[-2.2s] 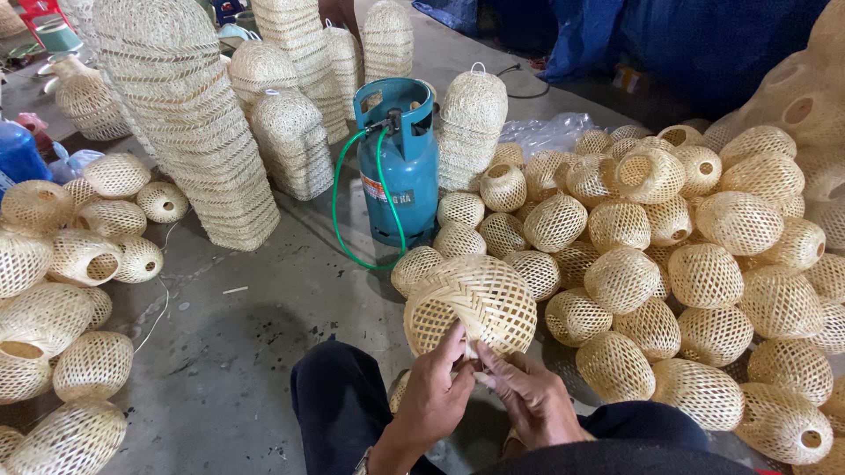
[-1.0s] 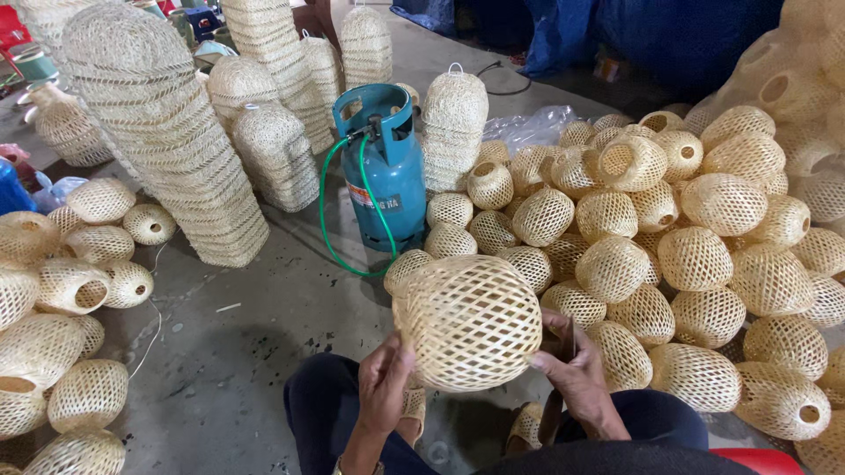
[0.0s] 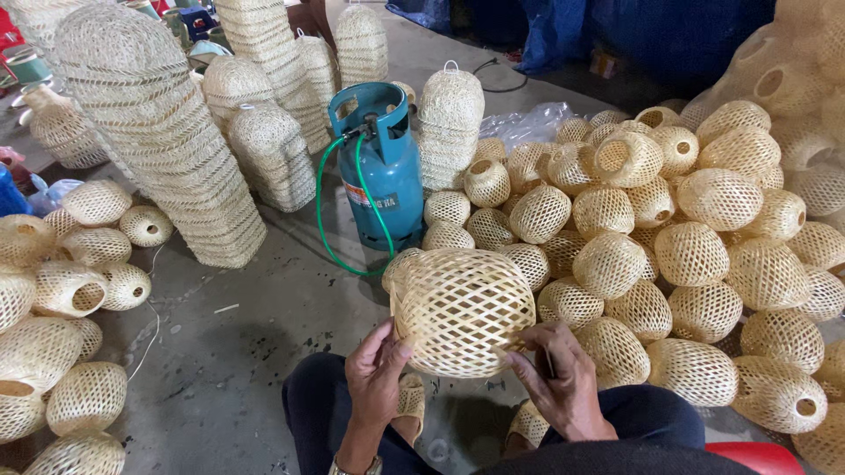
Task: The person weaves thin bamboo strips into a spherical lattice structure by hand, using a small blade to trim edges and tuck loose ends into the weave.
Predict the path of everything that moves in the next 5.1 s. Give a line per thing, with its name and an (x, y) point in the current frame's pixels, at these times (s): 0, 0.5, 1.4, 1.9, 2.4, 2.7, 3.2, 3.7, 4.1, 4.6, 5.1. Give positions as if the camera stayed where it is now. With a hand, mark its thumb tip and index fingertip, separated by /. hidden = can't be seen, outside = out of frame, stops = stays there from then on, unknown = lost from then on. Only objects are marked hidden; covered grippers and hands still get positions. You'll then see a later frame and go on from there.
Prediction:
woven bamboo lantern shade: (463, 313) (469, 324) (459, 331) (477, 307) (458, 299) (454, 298) (441, 289) (447, 294) (450, 300) (454, 307) (456, 305)
knife with wooden handle: (549, 369) (562, 369) (578, 386) (562, 376) (558, 363) (568, 383) (542, 386) (541, 384) (554, 383) (571, 382) (565, 377)
left hand: (407, 343)/(402, 312) (410, 357)/(408, 329) (402, 381)/(394, 351) (417, 371)/(419, 318) (435, 329)/(421, 296) (433, 331)/(416, 293) (436, 341)/(404, 302) (436, 345)/(406, 303) (424, 341)/(408, 302) (421, 333)/(403, 293) (424, 332)/(415, 290)
right hand: (509, 362)/(522, 343) (510, 365)/(526, 338) (564, 347)/(562, 317) (532, 355)/(546, 302) (519, 345)/(523, 312) (530, 356)/(531, 300) (493, 369)/(517, 306) (495, 362)/(502, 305) (546, 333)/(537, 307) (512, 360)/(518, 295) (500, 359)/(487, 314)

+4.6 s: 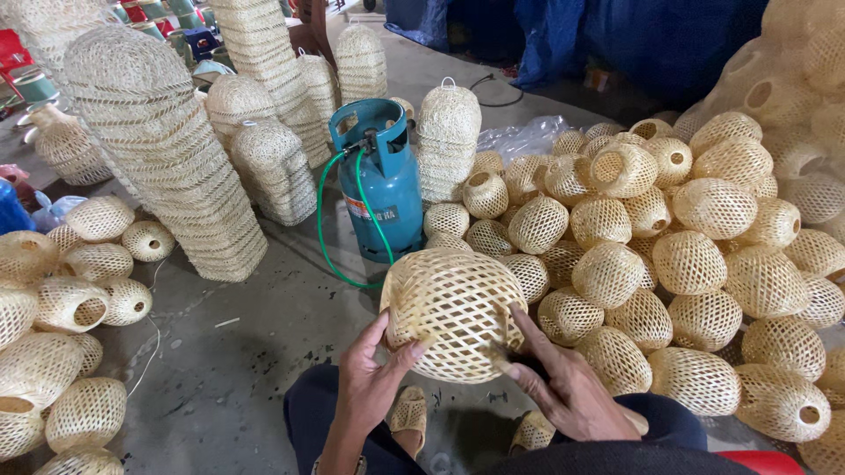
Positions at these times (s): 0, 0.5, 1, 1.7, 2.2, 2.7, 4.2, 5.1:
woven bamboo lantern shade: (454, 315) (456, 313) (444, 346) (458, 308) (463, 303) (457, 300) (474, 347) (478, 362)
knife with wooden handle: (570, 391) (564, 384) (600, 374) (566, 395) (551, 390) (570, 379) (550, 375) hidden
left hand: (422, 342)/(404, 302) (425, 340)/(415, 299) (429, 344)/(426, 318) (424, 342)/(419, 312) (415, 329)/(414, 299) (398, 332)/(403, 312) (455, 424)/(403, 304) (447, 393)/(421, 308)
right hand: (512, 369)/(517, 303) (500, 368)/(487, 323) (523, 359)/(492, 326) (529, 345)/(538, 316) (519, 356)/(538, 300) (550, 355)/(552, 333) (521, 397)/(536, 310) (515, 407)/(534, 312)

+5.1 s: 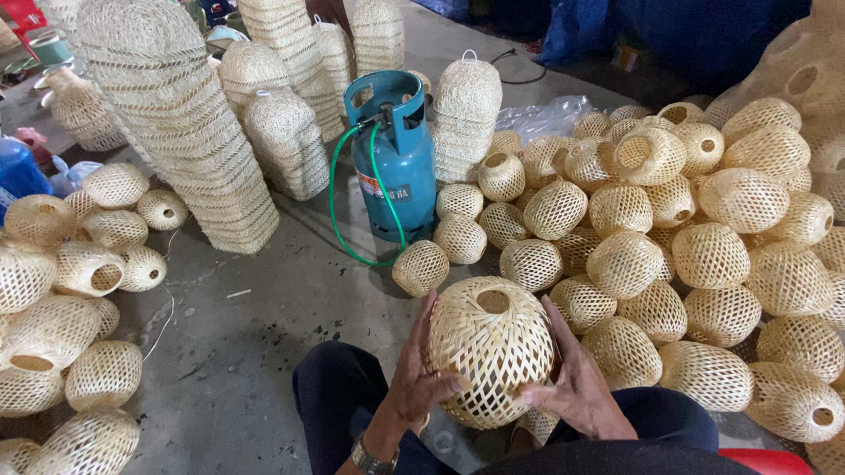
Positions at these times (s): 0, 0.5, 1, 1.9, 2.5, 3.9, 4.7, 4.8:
woven bamboo lantern shade: (490, 350) (485, 353) (483, 359) (484, 370) (499, 354) (491, 363) (490, 372) (493, 372)
left hand: (458, 380)/(432, 293) (476, 373)/(434, 292) (470, 368)/(432, 291) (443, 364)/(444, 291) (481, 372)/(448, 283) (474, 373)/(443, 286) (456, 361)/(461, 305) (458, 360)/(462, 301)
right hand: (527, 397)/(548, 301) (508, 392)/(534, 310) (528, 382)/(539, 301) (543, 377)/(538, 300) (517, 361)/(548, 302) (534, 351)/(546, 307) (545, 364)/(543, 314) (540, 367)/(541, 318)

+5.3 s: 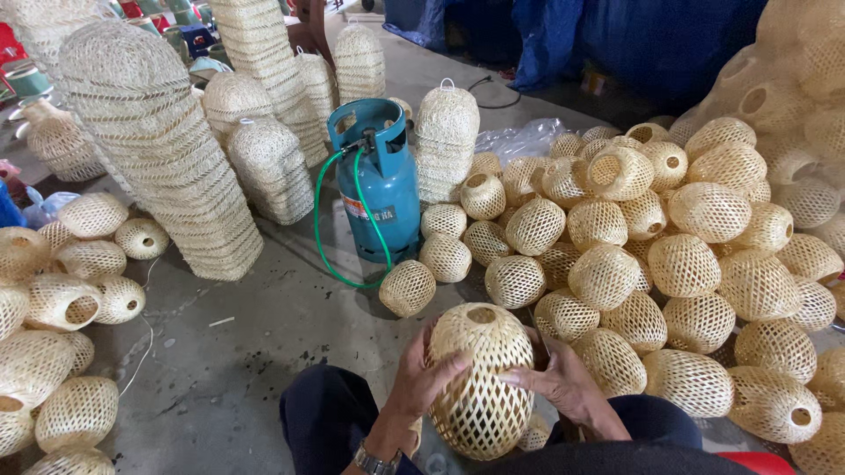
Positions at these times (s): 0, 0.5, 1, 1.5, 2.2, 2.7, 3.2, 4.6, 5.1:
woven bamboo lantern shade: (481, 379) (474, 382) (467, 377) (479, 378) (476, 359) (477, 354) (475, 346) (455, 327) (468, 340)
knife with wooden handle: (568, 417) (567, 413) (566, 409) (564, 405) (556, 389) (570, 398) (568, 402) (561, 386) (564, 382)
left hand: (465, 352)/(455, 318) (461, 374)/(432, 306) (437, 346)/(424, 307) (462, 372)/(433, 309) (430, 332)/(441, 308) (431, 326)/(446, 298) (423, 316)/(452, 313) (391, 332)/(418, 313) (388, 353)/(408, 312)
right hand: (508, 378)/(524, 329) (515, 372)/(521, 320) (509, 365)/(510, 313) (501, 344)/(519, 310) (521, 339)/(527, 315) (539, 310)/(531, 313) (528, 317)/(523, 303) (584, 341)/(538, 315) (541, 356)/(534, 337)

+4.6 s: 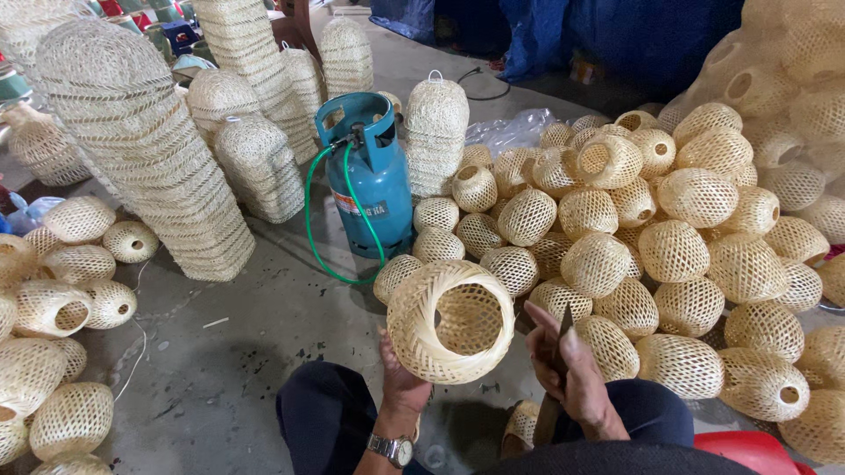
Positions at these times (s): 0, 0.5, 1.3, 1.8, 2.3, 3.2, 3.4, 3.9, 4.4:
woven bamboo lantern shade: (450, 322) (463, 335) (466, 339) (457, 327) (452, 328) (450, 330) (450, 330) (447, 320) (448, 320)
left hand: (386, 330)/(412, 310) (383, 350)/(402, 308) (399, 335)/(403, 295) (405, 345)/(388, 292) (403, 351)/(380, 291) (400, 353)/(376, 297) (401, 354)/(375, 297) (404, 358)/(371, 295) (411, 358)/(371, 296)
right hand: (575, 331)/(531, 307) (535, 347)/(528, 329) (567, 357)/(563, 304) (545, 364)/(547, 314) (544, 369)/(541, 316) (575, 334)/(573, 306) (550, 361)/(545, 317) (537, 370)/(536, 319) (529, 370)/(530, 311)

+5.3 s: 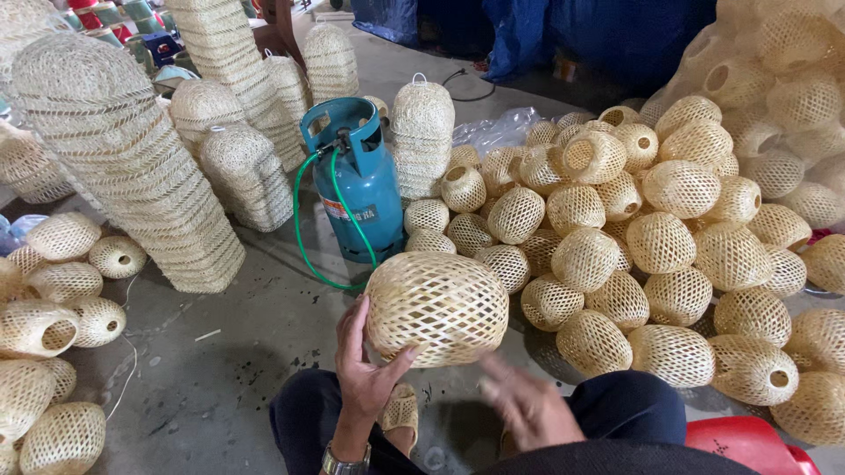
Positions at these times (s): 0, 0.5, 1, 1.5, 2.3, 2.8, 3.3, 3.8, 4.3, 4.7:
woven bamboo lantern shade: (437, 309) (444, 316) (444, 314) (449, 316) (445, 326) (452, 355) (432, 327) (432, 321) (440, 317) (441, 319)
knife with wooden handle: (533, 365) (529, 364) (528, 362) (527, 360) (557, 388) (538, 383) (540, 389) (530, 390) (528, 384) (535, 387)
left hand: (414, 346)/(365, 297) (419, 354)/(372, 300) (422, 349)/(377, 299) (428, 354)/(378, 305) (394, 347)/(374, 304) (392, 330)/(394, 303) (376, 325)/(375, 301) (384, 335)/(366, 301) (375, 327)/(377, 300) (380, 336)/(373, 303)
right hand: (487, 394)/(477, 350) (509, 359)/(524, 301) (473, 403)/(458, 359) (511, 352)/(508, 315) (539, 326)/(526, 332) (508, 356)/(516, 303) (518, 347)/(505, 333) (507, 352)/(492, 338) (488, 376)/(487, 357) (499, 366)/(496, 330)

